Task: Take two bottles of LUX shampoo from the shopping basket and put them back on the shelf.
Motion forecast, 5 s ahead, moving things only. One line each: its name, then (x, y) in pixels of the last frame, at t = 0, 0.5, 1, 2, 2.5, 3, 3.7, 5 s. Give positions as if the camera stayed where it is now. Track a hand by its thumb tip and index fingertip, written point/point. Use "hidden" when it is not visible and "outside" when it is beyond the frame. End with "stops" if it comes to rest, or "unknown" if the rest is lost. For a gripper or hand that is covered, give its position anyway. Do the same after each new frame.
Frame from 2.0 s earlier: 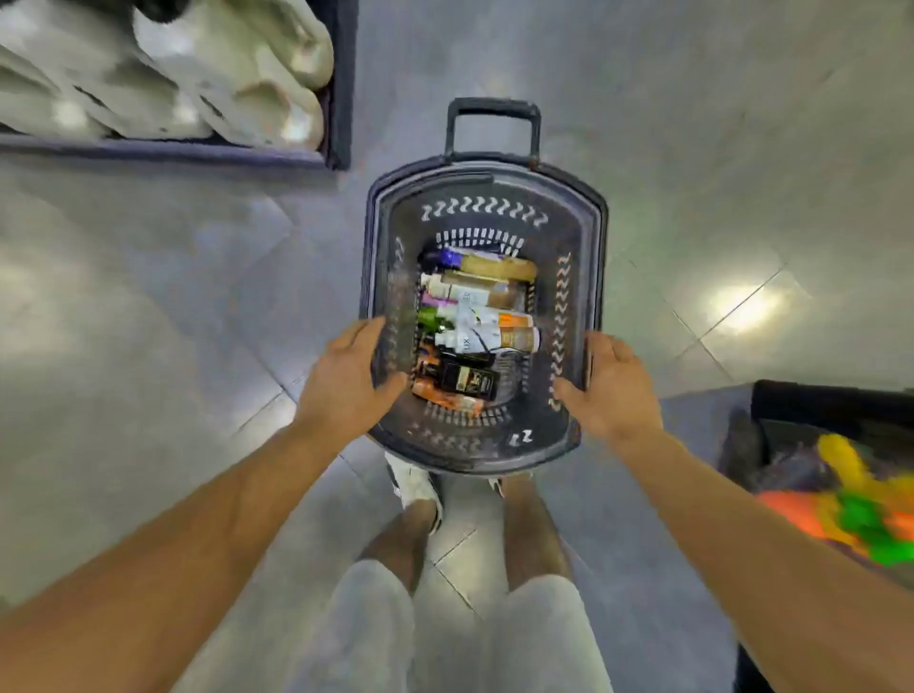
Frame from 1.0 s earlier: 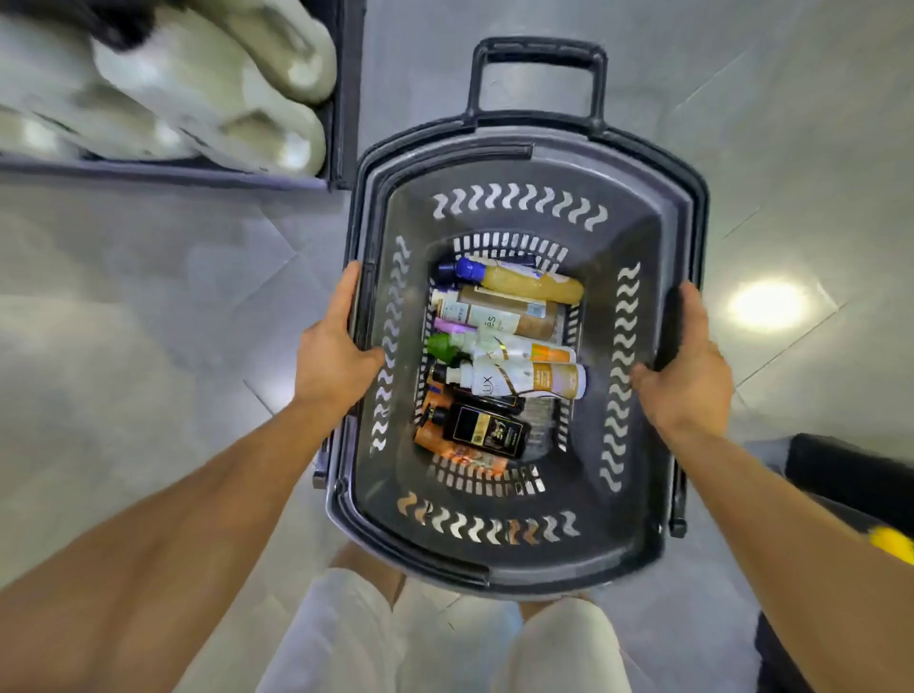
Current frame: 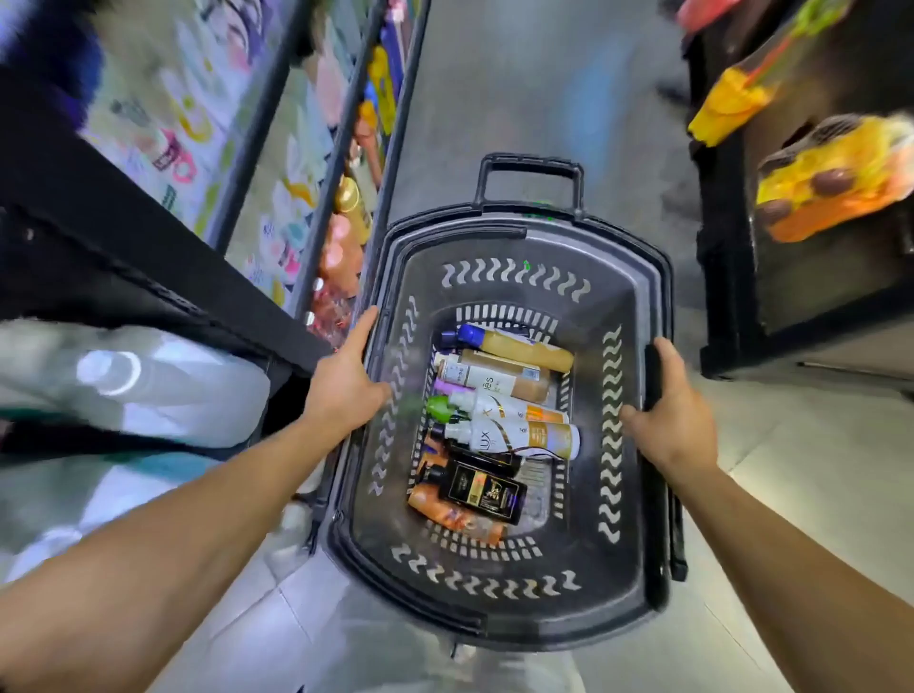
black plastic shopping basket: (507, 426) (523, 275) (535, 171) (498, 147) (500, 143) (493, 144) stops
white LUX pump bottle: (516, 437) (555, 222) (558, 96) (505, 86) (495, 85) (493, 86) (486, 145) (477, 148)
white LUX pump bottle: (510, 410) (533, 251) (540, 148) (498, 133) (493, 131) (487, 131) (487, 131) (480, 139)
brown Spes pump bottle with white label: (494, 377) (521, 219) (528, 118) (490, 110) (484, 107) stops
yellow shampoo bottle with blue pump: (518, 349) (532, 215) (539, 125) (499, 117) (495, 114) stops
left hand: (385, 385)/(371, 303) (452, 172)/(436, 100) (473, 65)/(458, 10) (452, 77)/(439, 43) (451, 81)/(434, 54) (478, 89)/(463, 85) (485, 140)/(468, 143) (478, 137)/(459, 139)
right hand: (622, 406)/(663, 338) (639, 187)/(666, 127) (624, 69)/(645, 20) (548, 78)/(557, 51) (538, 81)/(546, 56) (518, 93)/(511, 82) (502, 149)/(492, 135) (487, 145)/(479, 130)

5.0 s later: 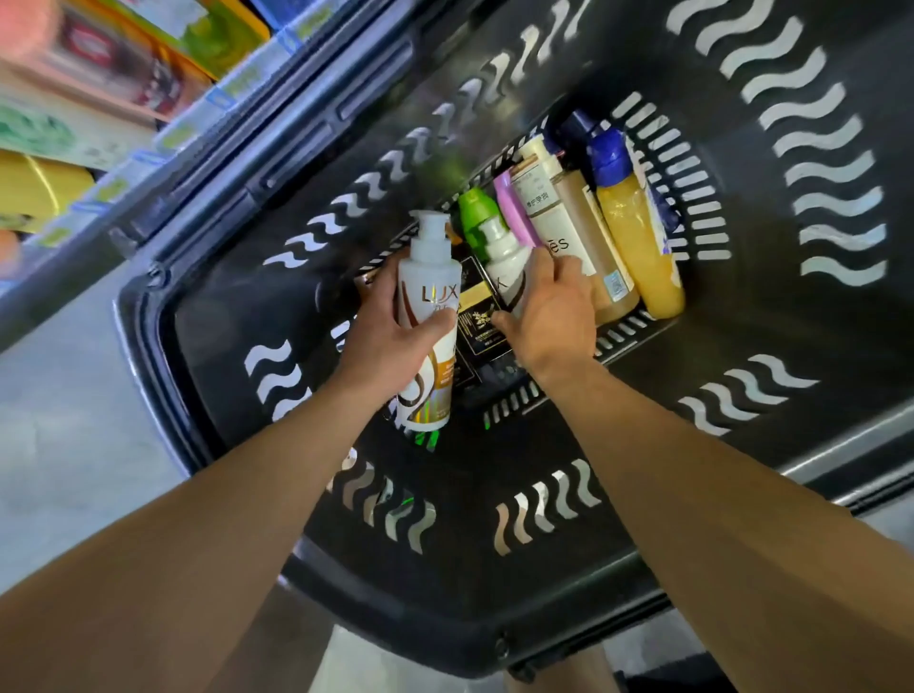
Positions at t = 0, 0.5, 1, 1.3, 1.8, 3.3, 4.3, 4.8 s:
white LUX pump bottle: (427, 329) (426, 328) (367, 402) hidden hidden hidden hidden hidden
white LUX pump bottle: (514, 272) (505, 276) (649, 386) hidden hidden hidden hidden hidden
left hand: (449, 314)/(421, 255) (449, 322)/(419, 253) (409, 428)/(342, 213) unknown
right hand: (496, 313)/(541, 251) (495, 310)/(530, 246) (590, 405)/(725, 240) unknown

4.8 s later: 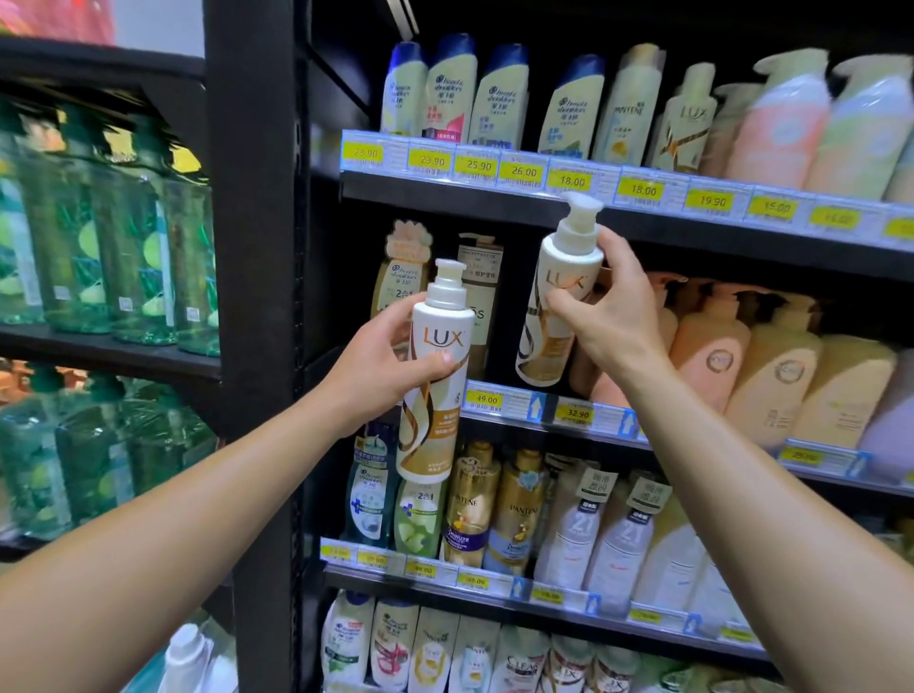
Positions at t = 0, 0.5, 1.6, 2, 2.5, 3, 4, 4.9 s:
white LUX pump bottle: (434, 379) (445, 369) (458, 375) (470, 368) (530, 285) (525, 316) (537, 324) (560, 340)
white LUX pump bottle: (560, 293) (538, 318) (571, 325) (581, 326) stops
left hand: (452, 358)/(443, 297) (463, 350)/(452, 294) (475, 356)/(468, 301) (487, 350)/(481, 296) (550, 304)/(550, 216) (534, 322)/(522, 262) (537, 331)/(513, 298) (545, 548)/(536, 454)
right hand: (552, 292)/(576, 230) (535, 308)/(562, 269) (552, 346)/(604, 279) (562, 343)/(618, 282) (557, 380)/(612, 313) (557, 433)/(597, 365) (558, 432)/(597, 365) (590, 564)/(623, 470)

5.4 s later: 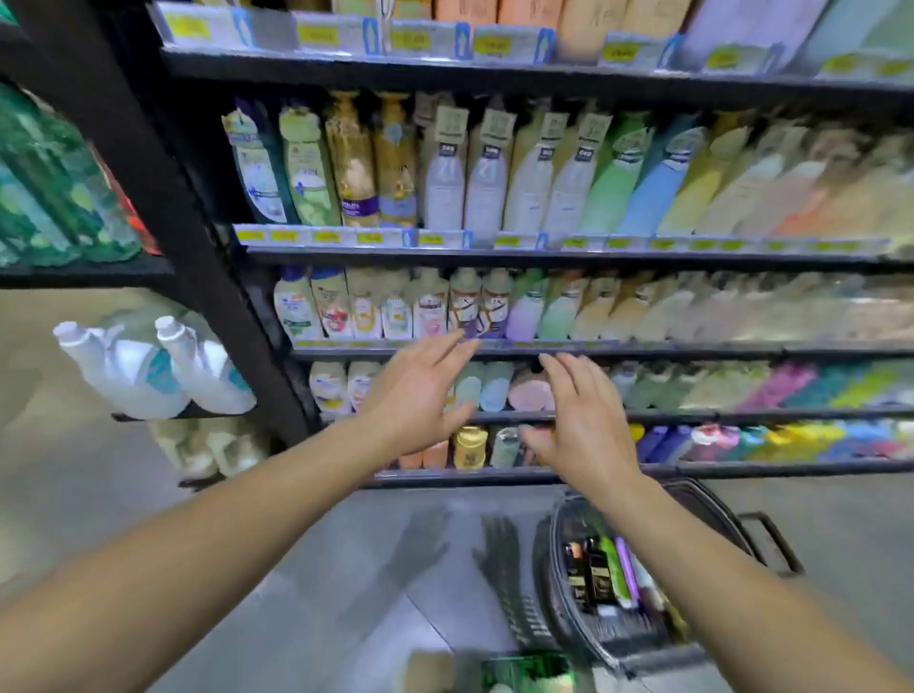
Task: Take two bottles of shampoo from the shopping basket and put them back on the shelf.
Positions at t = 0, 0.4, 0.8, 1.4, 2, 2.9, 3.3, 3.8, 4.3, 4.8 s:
brown Spes pump bottle with white label: hidden (650, 562) (650, 562) (650, 562) (642, 560) (622, 561) (614, 559) (653, 530) (654, 446) (504, 360)
yellow shampoo bottle with blue pump: hidden hidden (672, 585) (672, 585) (672, 585) (660, 578) (642, 594) (690, 567) (716, 491) (630, 388)
left hand: (473, 403)/(471, 335) (635, 530)/(636, 473) (705, 541)/(702, 500) (643, 557)/(640, 533) (624, 559)/(619, 539) (624, 569)/(622, 539) (615, 567)/(613, 537) (657, 539)/(658, 502) (660, 455)/(668, 407) (515, 373)/(491, 290)
right hand: (519, 423)/(545, 354) (702, 567)/(732, 512) (769, 593)/(784, 554) (657, 593)/(675, 579) (636, 582)/(652, 572) (650, 583)/(670, 565) (640, 600)/(652, 582) (687, 551)/(717, 549) (706, 477)/(739, 456) (607, 378)/(652, 330)

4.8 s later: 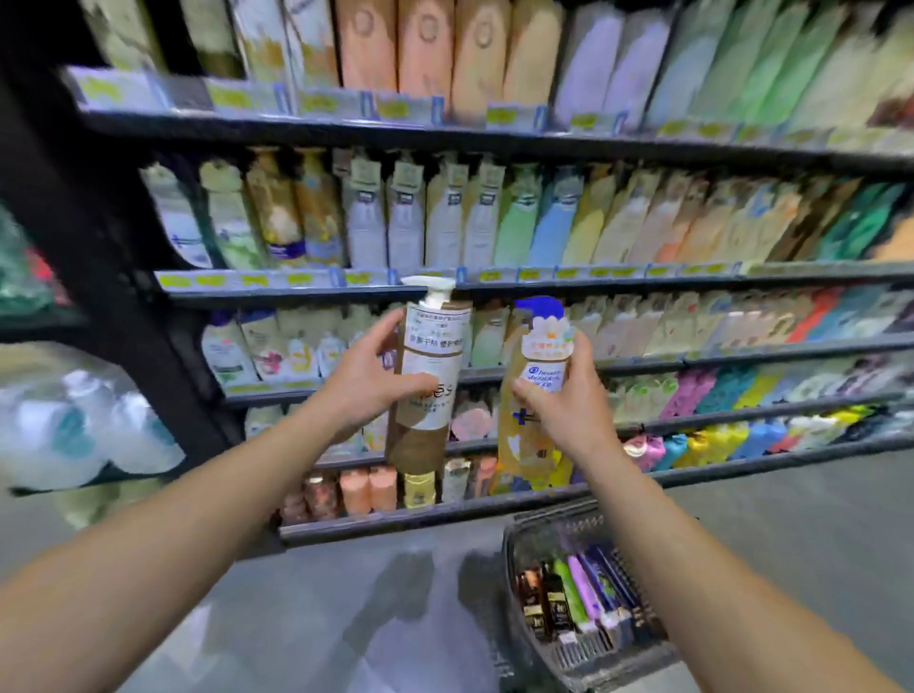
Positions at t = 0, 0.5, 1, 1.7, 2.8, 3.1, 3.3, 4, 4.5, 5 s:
brown Spes pump bottle with white label: (427, 380) (75, 289) outside outside outside outside outside outside stops
yellow shampoo bottle with blue pump: (534, 393) (258, 297) (152, 200) (245, 124) (249, 129) (250, 125) (257, 127) (213, 68) outside outside
left hand: (434, 389)/(411, 318) (74, 285)/(76, 196) outside outside (193, 10)/outside (208, 7)/outside (209, 6)/outside (195, 97)/outside (174, 77)/outside (141, 17)/outside
right hand: (515, 387)/(547, 342) (241, 283)/(279, 230) (135, 186)/(174, 118) (238, 124)/(251, 65) (236, 132)/(248, 70) (238, 133)/(250, 73) (247, 133)/(259, 76) (196, 56)/(226, 11) outside (223, 119)/(219, 58)

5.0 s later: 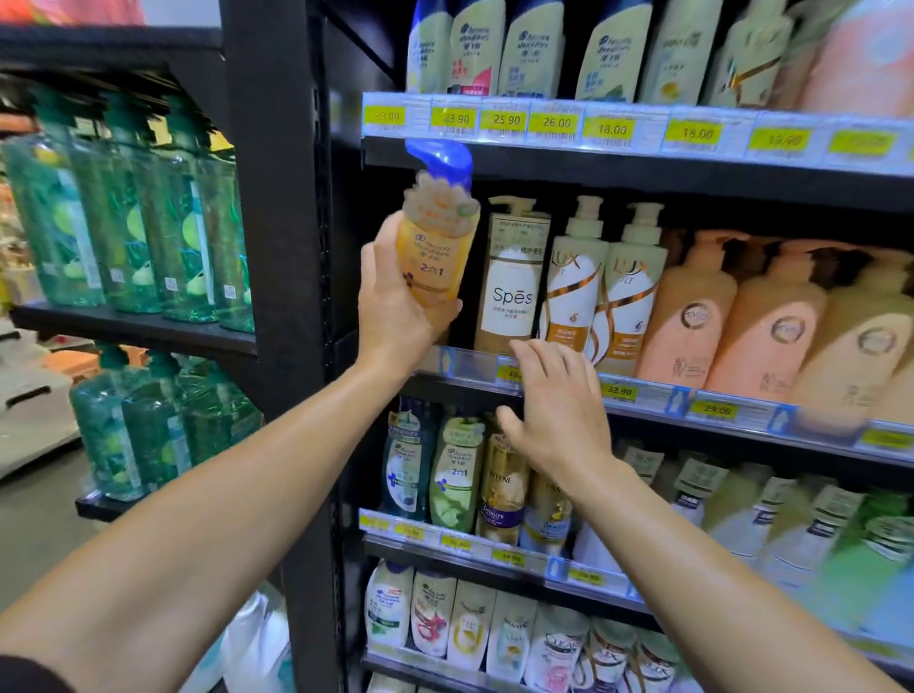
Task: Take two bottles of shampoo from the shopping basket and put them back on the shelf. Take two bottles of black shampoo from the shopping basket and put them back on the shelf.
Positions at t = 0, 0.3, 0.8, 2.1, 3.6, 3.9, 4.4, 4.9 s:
yellow shampoo bottle with blue pump: (433, 243) (427, 257) (451, 266) (421, 272) hidden hidden hidden hidden
left hand: (457, 304)/(401, 217) (447, 321)/(395, 240) (456, 330)/(429, 255) (438, 312)/(396, 272) unknown

